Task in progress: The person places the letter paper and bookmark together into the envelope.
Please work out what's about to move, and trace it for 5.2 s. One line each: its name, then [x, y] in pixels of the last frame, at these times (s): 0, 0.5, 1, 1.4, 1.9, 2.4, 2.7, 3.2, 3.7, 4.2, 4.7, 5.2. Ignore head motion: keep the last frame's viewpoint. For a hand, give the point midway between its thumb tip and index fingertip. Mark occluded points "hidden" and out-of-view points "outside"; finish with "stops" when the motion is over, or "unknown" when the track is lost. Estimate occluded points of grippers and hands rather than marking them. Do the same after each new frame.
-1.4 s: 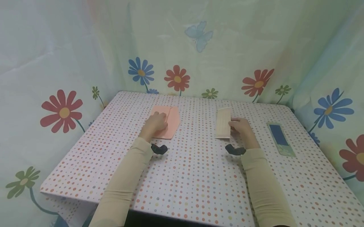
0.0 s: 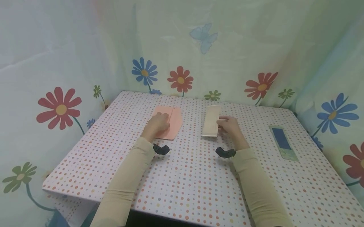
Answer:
folded cream letter paper: [211, 121] [206, 120] [202, 119] [199, 119] [195, 119] [192, 120] [191, 120] [189, 121] [186, 123] [185, 124] [187, 120] [186, 119]
right hand: [228, 119] [222, 118] [218, 118] [215, 117] [211, 118] [208, 118] [207, 119] [205, 119] [203, 121] [196, 123] [185, 131] [183, 128]

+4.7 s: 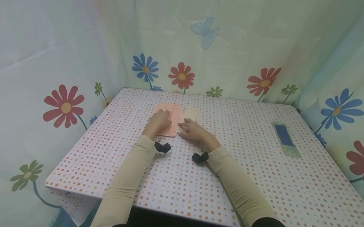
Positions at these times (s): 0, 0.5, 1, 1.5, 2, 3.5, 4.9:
folded cream letter paper: [188, 117] [188, 116] [184, 115] [180, 117] [178, 117] [175, 117] [174, 117]
right hand: [186, 128] [185, 125] [184, 124] [182, 129] [182, 126] [180, 132] [180, 134]

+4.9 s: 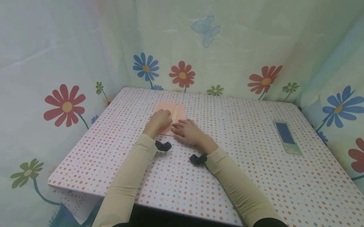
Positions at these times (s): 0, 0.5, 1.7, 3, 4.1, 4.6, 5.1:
right hand: [181, 133] [179, 133] [178, 130] [217, 113] [251, 118] [248, 122] unknown

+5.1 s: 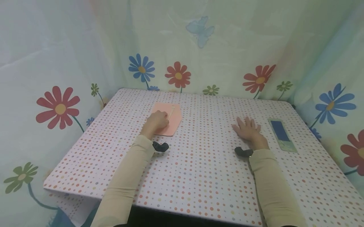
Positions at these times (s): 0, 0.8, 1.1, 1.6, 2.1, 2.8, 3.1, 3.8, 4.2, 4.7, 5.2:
green and blue bookmark: [282, 134] [282, 134] [282, 134] [278, 127] [280, 129] [280, 135] [279, 136] [275, 134] [272, 133] [268, 131] [264, 131]

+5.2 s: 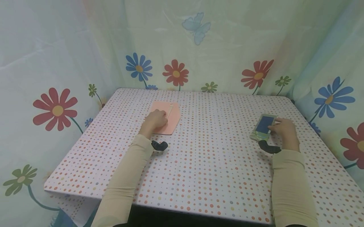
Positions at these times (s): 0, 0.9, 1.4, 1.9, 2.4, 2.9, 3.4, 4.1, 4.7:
green and blue bookmark: [263, 127] [258, 126] [253, 126] [250, 126] [247, 125] [244, 125] [240, 125] [234, 124] [227, 124]
right hand: [283, 123] [276, 122] [272, 122] [268, 121] [265, 121] [262, 120] [258, 120] [252, 118] [244, 116]

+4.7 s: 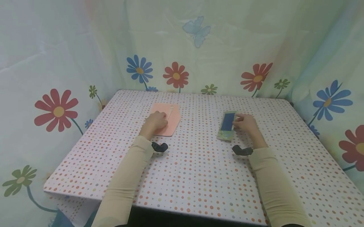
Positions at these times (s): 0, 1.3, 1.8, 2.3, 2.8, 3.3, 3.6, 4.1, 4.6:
green and blue bookmark: [227, 125] [208, 120] [193, 116] [184, 116] [177, 119] [175, 122] [174, 120] stops
right hand: [243, 118] [224, 111] [211, 108] [203, 108] [197, 111] [193, 114] [188, 116] [186, 117] [182, 120]

